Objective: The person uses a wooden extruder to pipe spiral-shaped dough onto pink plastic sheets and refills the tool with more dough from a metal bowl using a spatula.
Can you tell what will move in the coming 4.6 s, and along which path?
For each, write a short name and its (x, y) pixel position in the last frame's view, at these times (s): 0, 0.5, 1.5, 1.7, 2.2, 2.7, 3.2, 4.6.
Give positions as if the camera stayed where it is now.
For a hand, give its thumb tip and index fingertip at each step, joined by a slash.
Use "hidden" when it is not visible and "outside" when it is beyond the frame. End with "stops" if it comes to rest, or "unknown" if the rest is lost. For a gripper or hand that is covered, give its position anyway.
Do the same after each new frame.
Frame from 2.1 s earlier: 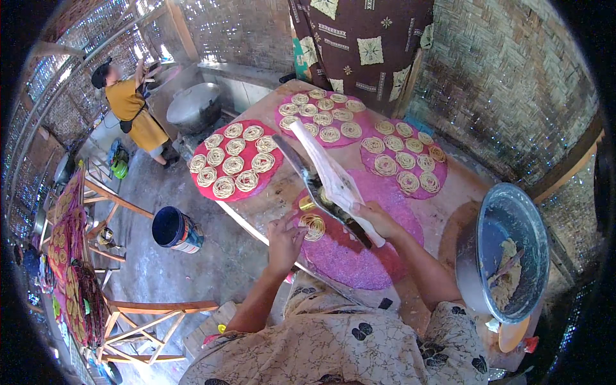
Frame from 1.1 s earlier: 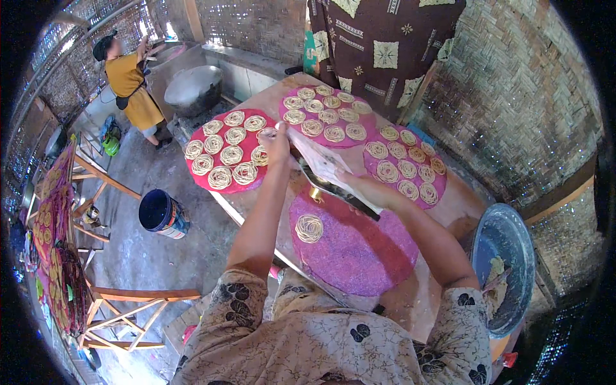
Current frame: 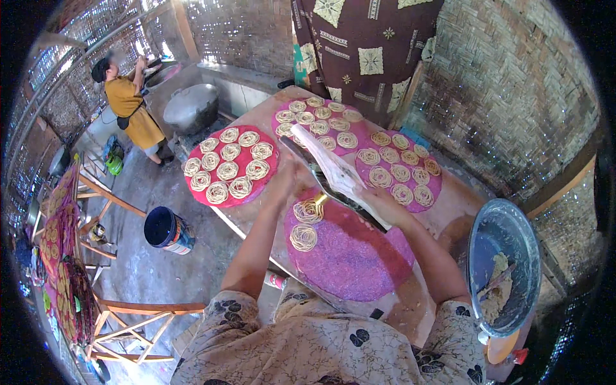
pale wooden extruder plunger: (337, 172) (340, 170) (332, 230) (323, 236) (326, 245) (353, 240) (361, 234) (358, 258)
dark wooden extruder base with brass barrel: (328, 188) (329, 184) (326, 248) (316, 254) (319, 261) (340, 253) (346, 243) (346, 274)
left hand: (290, 153)/(302, 158) (307, 178)/(318, 188) (264, 184)/(285, 194) (254, 181)/(274, 195) (253, 185)/(274, 201) (310, 219)/(326, 232) (322, 244)/(321, 239) (291, 183)/(304, 207)
right hand: (358, 187)/(357, 210) (358, 187)/(356, 201) (353, 239)/(354, 262) (346, 246)/(350, 269) (351, 258)/(356, 275) (376, 264)/(369, 274) (379, 260)/(372, 268) (386, 266)/(389, 296)

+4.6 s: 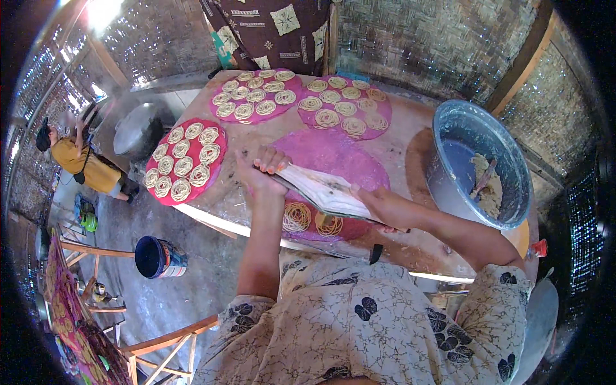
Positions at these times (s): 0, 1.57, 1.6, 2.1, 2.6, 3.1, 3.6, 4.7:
pale wooden extruder plunger: (327, 192) (354, 177) (354, 177) (325, 204) (417, 211) (512, 142) (404, 65) (458, 130)
dark wooden extruder base with brass barrel: (322, 212) (337, 184) (336, 184) (281, 226) (399, 148) (368, 97) (296, 1) (466, 51)
long thin spatula: (484, 179) (484, 179) (484, 179) (484, 179) (484, 179) (481, 182) (479, 185) (504, 159)
left hand: (238, 147)/(257, 163) (325, 232)/(323, 210) (324, 232)/(322, 209) (348, 228)/(357, 210) (409, 171)/(420, 167) (391, 120)/(398, 107) outside/(332, 7) (472, 50)/(477, 67)
right hand: (357, 188)/(376, 221) (384, 188)/(381, 205) (384, 187)/(381, 203) (375, 209)/(384, 206) (406, 230)/(379, 174) (553, 110)/(553, 106) (471, 158)/(470, 155) (512, 180)/(508, 166)

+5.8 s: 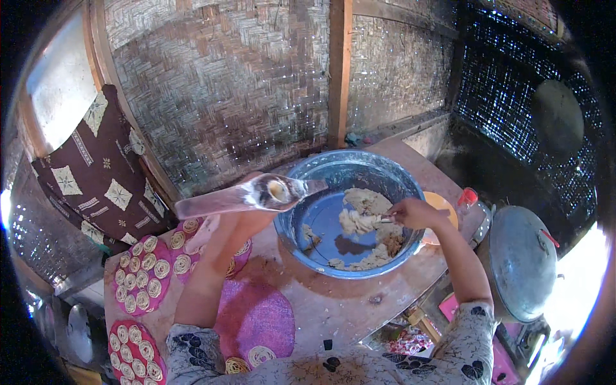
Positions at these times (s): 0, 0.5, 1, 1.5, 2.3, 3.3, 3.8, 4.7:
pale wooden extruder plunger: (200, 237) (245, 218) (235, 212) (244, 209) (230, 214) (238, 212) (248, 212) (202, 226)
dark wooden extruder base with brass barrel: (270, 193) (305, 152) (320, 185) (334, 180) (311, 184) (326, 184) (312, 155) (261, 156)
long thin spatula: (379, 219) (350, 174) (397, 192) (415, 186) (405, 202) (418, 199) (378, 165) (418, 230)
left hand: (289, 200)/(281, 187) (325, 157)/(312, 145) (329, 190)/(321, 173) (332, 188)/(322, 174) (314, 194)/(305, 171) (323, 191)/(318, 173) (331, 169)/(320, 156) (275, 161)/(265, 146)
right hand: (394, 222)/(387, 215) (359, 200)/(356, 186) (376, 198)/(362, 186) (392, 192)/(381, 184) (388, 202)/(380, 193) (394, 202)/(381, 190) (389, 194)/(386, 173) (393, 233)/(392, 227)

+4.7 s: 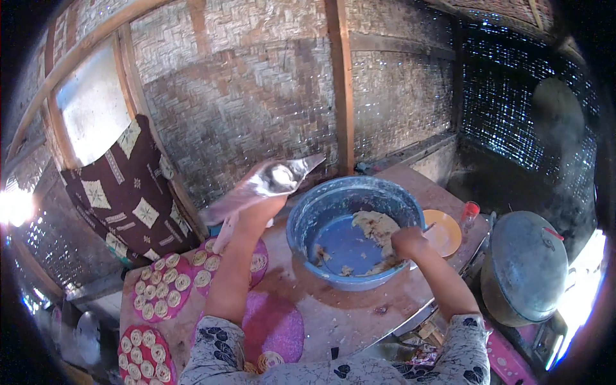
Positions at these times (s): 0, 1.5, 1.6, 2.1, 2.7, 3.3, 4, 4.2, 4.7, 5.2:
pale wooden extruder plunger: (225, 234) (259, 303) (272, 281) (288, 299) (276, 301) (284, 299) (299, 292) (298, 292) (296, 293) (247, 306)
dark wooden extruder base with brass barrel: (275, 179) (263, 330) (257, 325) (283, 320) (273, 318) (281, 315) (283, 307) (282, 306) (279, 306) (244, 325)
long thin spatula: (414, 239) (393, 252) stops
left hand: (286, 183)/(278, 171) (284, 343)/(282, 328) (271, 341)/(266, 312) (216, 288)/(236, 277) (199, 294)/(216, 287) (211, 285)/(228, 281) (279, 310)/(292, 312) (278, 312)/(286, 315) (275, 348)/(269, 329) (170, 303)/(194, 285)
right hand: (394, 245)/(394, 241) (283, 313)/(277, 307) (311, 293)/(302, 324) (306, 293)/(317, 323) (300, 298)/(313, 310) (311, 299)/(327, 316) (321, 303)/(327, 314) (319, 302)/(326, 312) (318, 306)/(322, 313) (269, 304)/(281, 325)

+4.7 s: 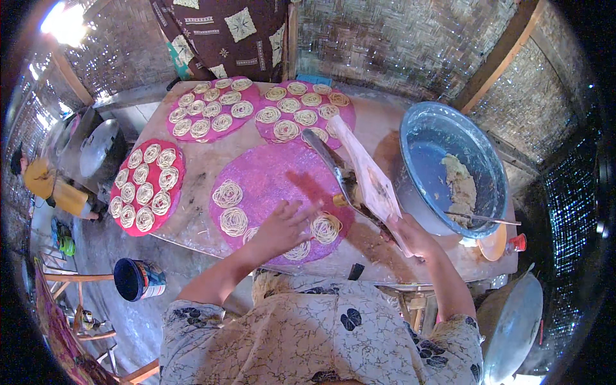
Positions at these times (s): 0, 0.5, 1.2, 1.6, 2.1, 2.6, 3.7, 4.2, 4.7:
pale wooden extruder plunger: (373, 187) (322, 170) (300, 170) (309, 174) (324, 172) (329, 168) (403, 164) (399, 166) (399, 168)
dark wooden extruder base with brass barrel: (347, 189) (304, 189) (292, 188) (299, 192) (306, 183) (309, 174) (377, 168) (374, 170) (374, 172)
left hand: (310, 231)/(318, 207) (223, 124)/(268, 114) (217, 143)/(239, 137) (233, 145)/(251, 142) (295, 180)/(306, 179) (292, 189)/(294, 182) (291, 199)/(290, 192) stops
right hand: (390, 215)/(381, 223) (354, 182)/(342, 211) (328, 174)/(345, 206) (340, 185)/(357, 213) (355, 187)/(359, 211) (357, 186)/(357, 206) (418, 197)/(393, 208) (417, 200)/(393, 214) (418, 201)/(390, 215)

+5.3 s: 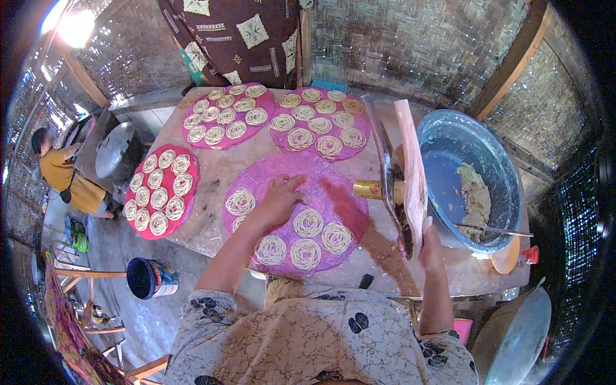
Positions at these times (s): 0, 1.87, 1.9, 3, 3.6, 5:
pale wooden extruder plunger: (414, 181) (272, 195) (276, 195) (304, 172) (300, 174) (319, 166)
dark wooden extruder base with brass barrel: (388, 187) (264, 212) (268, 211) (285, 179) (284, 189) (302, 171)
left hand: (299, 202)/(303, 198) (186, 172)/(204, 174) (191, 171)/(209, 174) (279, 201)/(277, 199) (200, 124)/(235, 115) (245, 129)/(262, 140)
right hand: (431, 216)/(403, 228) (300, 195)/(319, 224) (303, 194)/(321, 222) (332, 188)/(332, 203) (335, 179)/(330, 208) (344, 166)/(356, 187)

